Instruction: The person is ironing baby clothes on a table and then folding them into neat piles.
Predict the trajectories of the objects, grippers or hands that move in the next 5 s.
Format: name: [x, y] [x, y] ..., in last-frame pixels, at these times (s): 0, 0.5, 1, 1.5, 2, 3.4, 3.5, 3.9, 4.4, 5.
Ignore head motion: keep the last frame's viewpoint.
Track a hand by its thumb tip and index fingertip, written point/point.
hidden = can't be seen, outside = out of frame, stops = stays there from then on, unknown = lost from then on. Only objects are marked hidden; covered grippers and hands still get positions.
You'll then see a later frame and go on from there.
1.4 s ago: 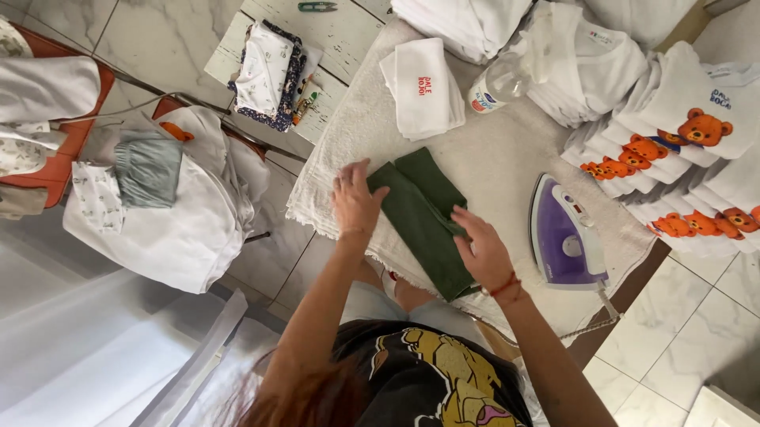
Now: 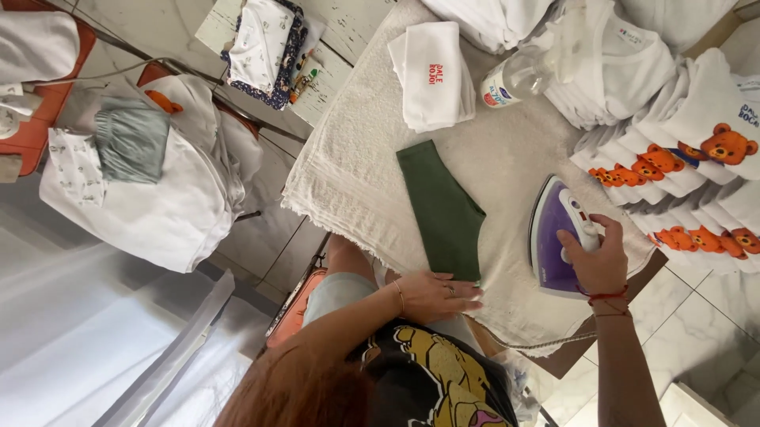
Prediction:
dark green baby pants: [444, 213] [436, 254] [436, 254] [439, 208] [454, 244] [469, 260] [454, 255] [322, 204] [248, 22] [260, 43]
purple and white iron: [564, 237] [421, 195] [428, 212] [446, 261] [552, 308] [534, 291] [522, 279] [429, 241] hidden hidden
left hand: [454, 315]/[478, 305] [347, 201]/[354, 202] [371, 164]/[373, 163] [412, 177]/[404, 152] [438, 213]/[439, 205] [452, 252]/[445, 235] [445, 256]/[435, 247] [271, 203]/[263, 191] [151, 180]/[137, 171] [107, 155]/[98, 160]
right hand: [563, 234]/[590, 221] [420, 197]/[434, 171] [434, 214]/[448, 190] [439, 279]/[438, 249] [552, 311]/[567, 280] [540, 277]/[556, 257] [533, 267]/[549, 246] [310, 222]/[309, 148] [235, 41]/[204, 33] [178, 166]/[168, 167]

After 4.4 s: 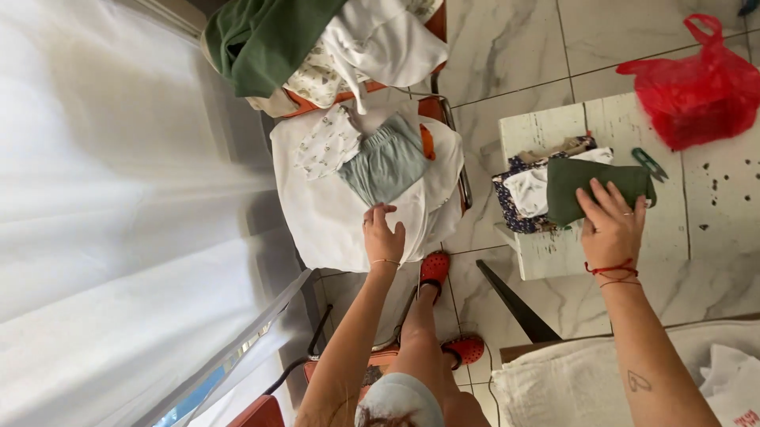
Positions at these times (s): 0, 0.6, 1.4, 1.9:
dark green baby pants: [597, 190] [567, 185] stops
white patterned baby garment: [328, 142] [322, 139] [242, 24] [555, 305]
left hand: [395, 226]/[393, 213] [359, 152]/[346, 146] outside/[262, 11] [519, 365]/[512, 357]
right hand: [591, 214]/[578, 193] [452, 265]/[441, 256] [476, 288]/[467, 272] outside

